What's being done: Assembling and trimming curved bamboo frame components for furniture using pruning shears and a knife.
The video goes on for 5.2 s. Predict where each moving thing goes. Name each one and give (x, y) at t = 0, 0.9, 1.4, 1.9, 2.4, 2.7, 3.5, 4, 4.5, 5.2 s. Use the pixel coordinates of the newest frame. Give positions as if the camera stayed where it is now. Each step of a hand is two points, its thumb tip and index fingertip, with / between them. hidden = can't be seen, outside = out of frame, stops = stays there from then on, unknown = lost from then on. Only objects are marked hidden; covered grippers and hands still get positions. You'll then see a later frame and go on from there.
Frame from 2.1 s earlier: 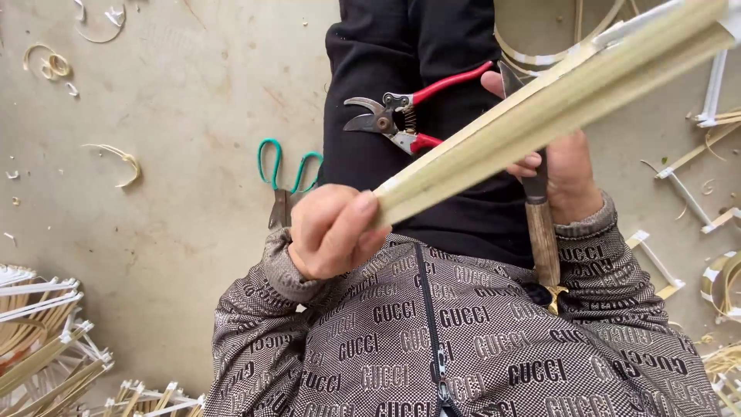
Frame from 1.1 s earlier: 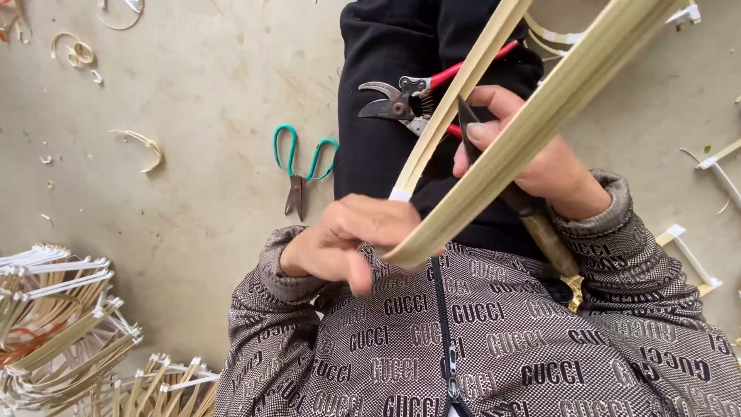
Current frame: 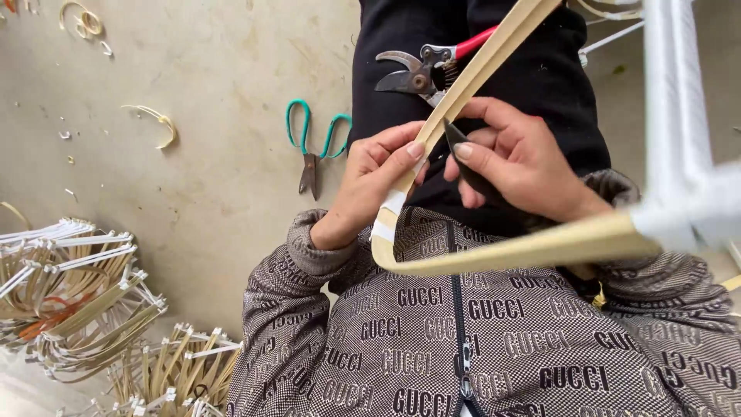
curved bamboo frame with white crossbars: (475, 180) (462, 195) (483, 171) (477, 166) (482, 158) (498, 185) (476, 170) (471, 177) (462, 171) (474, 197)
wooden-handled knife: (498, 191) (507, 204) (550, 223) (559, 210) (522, 236) (557, 232) (550, 206) (546, 207) (533, 214) (556, 210)
left hand: (418, 146)/(436, 125) (414, 155)/(432, 134) (416, 162)/(433, 144) (420, 158)/(435, 148) (416, 138)/(435, 134) (419, 159)/(436, 154) (398, 167)/(412, 162) stops
right hand: (464, 148)/(446, 114) (459, 159)/(436, 119) (478, 138)/(470, 90) (494, 124)/(489, 94) (456, 170)/(452, 126) (475, 154)/(463, 118) (485, 125)/(475, 89) (470, 137)/(454, 108) (480, 130)/(476, 77) (484, 127)/(462, 92)

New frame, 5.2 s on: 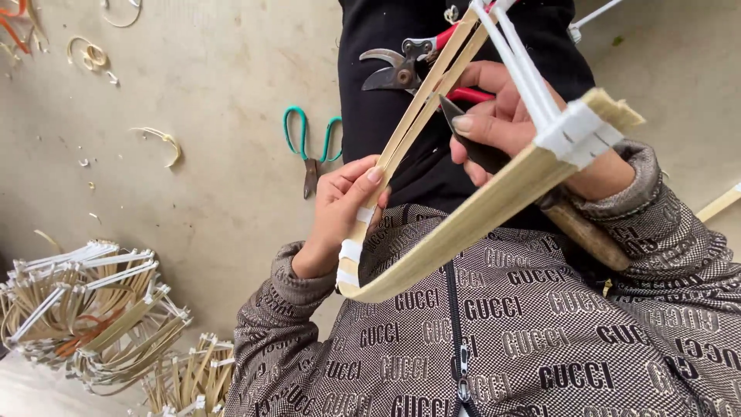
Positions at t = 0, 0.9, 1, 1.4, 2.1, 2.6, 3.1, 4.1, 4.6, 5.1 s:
curved bamboo frame with white crossbars: (463, 191) (447, 166) (449, 169) (448, 164) (465, 194) (437, 178) (439, 241) (429, 246) (424, 246) (411, 241)
wooden-handled knife: (544, 199) (534, 206) (541, 192) (552, 164) (552, 190) (563, 180) (527, 243) (528, 235) (538, 236) (538, 218)
left hand: (378, 171)/(395, 165) (380, 173)/(396, 163) (380, 175)/(397, 165) (379, 175)/(395, 166) (380, 181)/(398, 170) (379, 191)/(396, 184) (394, 175)/(415, 161) (386, 184)/(405, 169) stops
right hand: (457, 121)/(435, 85) (456, 129)/(444, 89) (465, 125)/(451, 84) (475, 96)/(463, 58) (464, 120)/(445, 88) (491, 107)/(478, 77) (438, 174)/(425, 150) (445, 162)/(427, 140) (457, 153)/(441, 136) (457, 151)/(443, 143)

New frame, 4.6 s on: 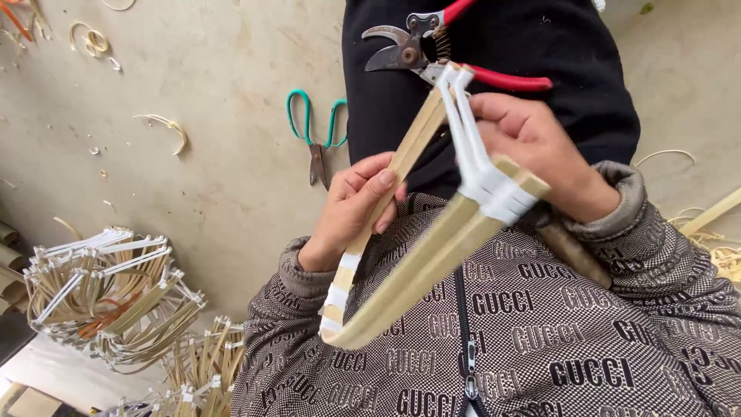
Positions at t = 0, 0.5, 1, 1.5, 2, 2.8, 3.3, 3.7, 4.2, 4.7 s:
curved bamboo frame with white crossbars: (428, 237) (414, 231) (365, 118) (364, 99) (358, 97) (359, 99) (374, 161) (444, 198) (435, 209) (448, 222)
wooden-handled knife: (550, 228) (550, 208) (536, 187) (534, 190) (518, 202) (547, 172) (548, 199) (568, 232) (578, 208) (601, 210)
left hand: (390, 173)/(411, 161) (387, 173)/(408, 158) (354, 140)/(375, 147) (336, 122)/(377, 129) (323, 131)/(372, 113) (348, 128)/(373, 110) (378, 139)/(408, 111) (434, 114)/(463, 105) (426, 127)/(449, 121) (424, 137)/(450, 130)
right hand: (464, 138)/(446, 120) (463, 137)/(448, 127) (457, 112)/(430, 83) (450, 122)/(426, 93) (439, 132)/(413, 97) (478, 85)/(441, 63) (475, 112)/(443, 87) (487, 141)/(469, 95) (504, 109)/(476, 73) (517, 111)/(488, 90)

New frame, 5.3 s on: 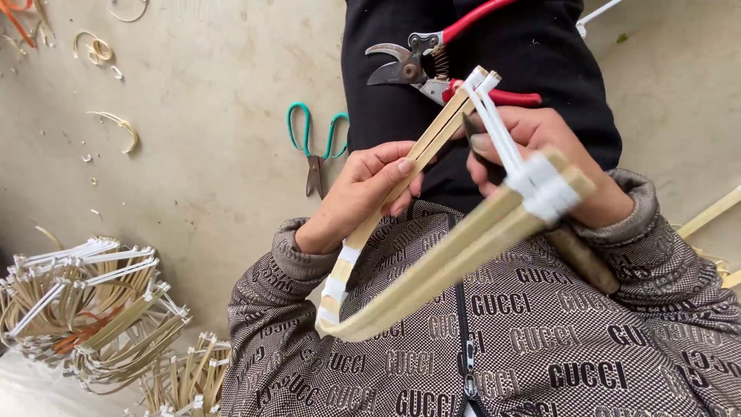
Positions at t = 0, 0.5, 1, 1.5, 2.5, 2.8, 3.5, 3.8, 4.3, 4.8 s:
curved bamboo frame with white crossbars: (440, 237) (429, 237) (421, 229) (376, 165) (434, 159) (439, 141) (394, 95) (206, 78) (351, 186) (391, 246)
wooden-handled knife: (556, 235) (547, 233) (550, 229) (505, 145) (529, 207) (541, 184) (555, 212) (518, 209) (461, 205) (461, 205)
red-handled pruning shears: (433, 63) (433, 63) (433, 63) (433, 63) (433, 63) (433, 63) (433, 63) (433, 63) (421, 100) (486, 80)
left hand: (408, 159)/(432, 145) (406, 163)/(429, 151) (407, 169)/(430, 154) (406, 167)/(430, 147) (301, 79)/(300, 43) (297, 106)/(269, 62) (329, 158)/(291, 89) (115, 108)/(75, 58) (337, 129)/(350, 101) (396, 146)/(411, 113)
right hand: (476, 146)/(457, 131) (488, 144)/(459, 120) (487, 151)/(484, 116) (489, 152)/(502, 90) (490, 152)/(479, 103) (515, 119)/(499, 82) (506, 117)/(492, 71) (426, 193)/(412, 135) (447, 108)/(417, 44) (484, 103)/(490, 65)

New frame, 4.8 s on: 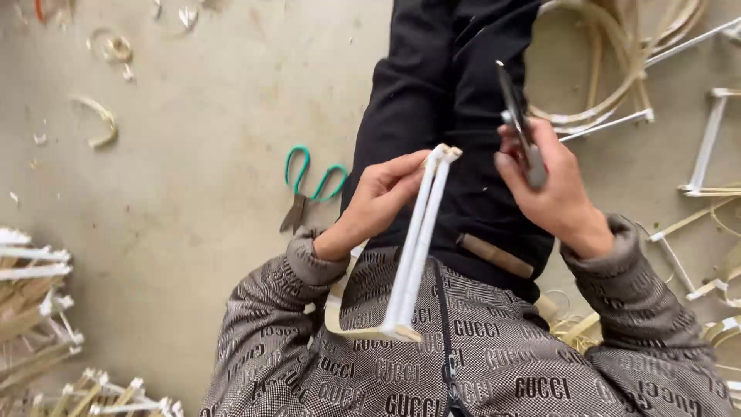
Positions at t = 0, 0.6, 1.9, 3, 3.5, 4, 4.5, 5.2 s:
curved bamboo frame with white crossbars: (399, 261) (411, 277) (401, 273) (413, 171) (430, 257) (422, 271) (336, 203) outside
red-handled pruning shears: (521, 133) (490, 178) (479, 199) (546, 138) (500, 144) (504, 162) (470, 160) (453, 156)
left hand: (425, 175)/(441, 154) (431, 182)/(448, 167) (428, 186)/(444, 162) (338, 176)/(322, 122) (459, 174)/(470, 152) (436, 171)/(450, 149) (345, 86)/(360, 81) (397, 102)/(393, 64)
right hand: (497, 160)/(507, 134) (499, 171)/(502, 137) (483, 218)/(480, 155) (500, 165)/(499, 121) (459, 175)/(463, 145) (500, 183)/(500, 133) (459, 201)/(473, 125) (732, 207)/(731, 188)

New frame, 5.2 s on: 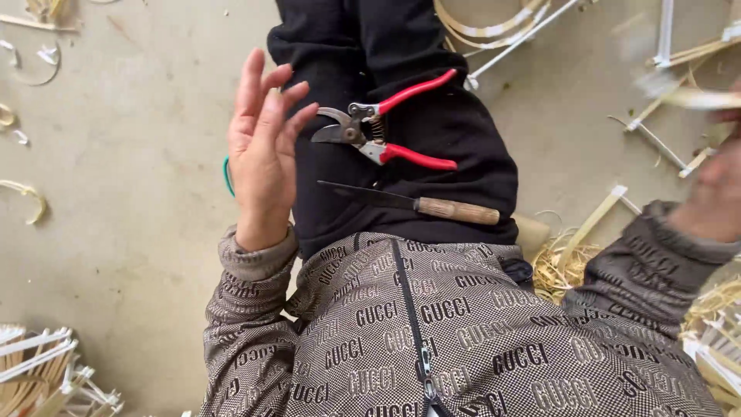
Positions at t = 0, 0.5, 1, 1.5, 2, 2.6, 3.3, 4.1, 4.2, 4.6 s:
red-handled pruning shears: (376, 127) (376, 127) (376, 127) (376, 127) (376, 127) (429, 75) (405, 142) (395, 158) (398, 162) (400, 166)
curved bamboo frame with white crossbars: hidden hidden (547, 39) (431, 90) (230, 190) (336, 270) (353, 268) (350, 269) (348, 275) (353, 281)
left hand: (275, 99)/(256, 54) (287, 108)/(278, 65) (372, 133)/(383, 78) (345, 215)/(358, 145) (229, 120)/(207, 78) (309, 168)/(316, 139) (333, 166)/(335, 141) (336, 169)/(334, 137) (335, 171)/(335, 141) (344, 177)/(347, 149)

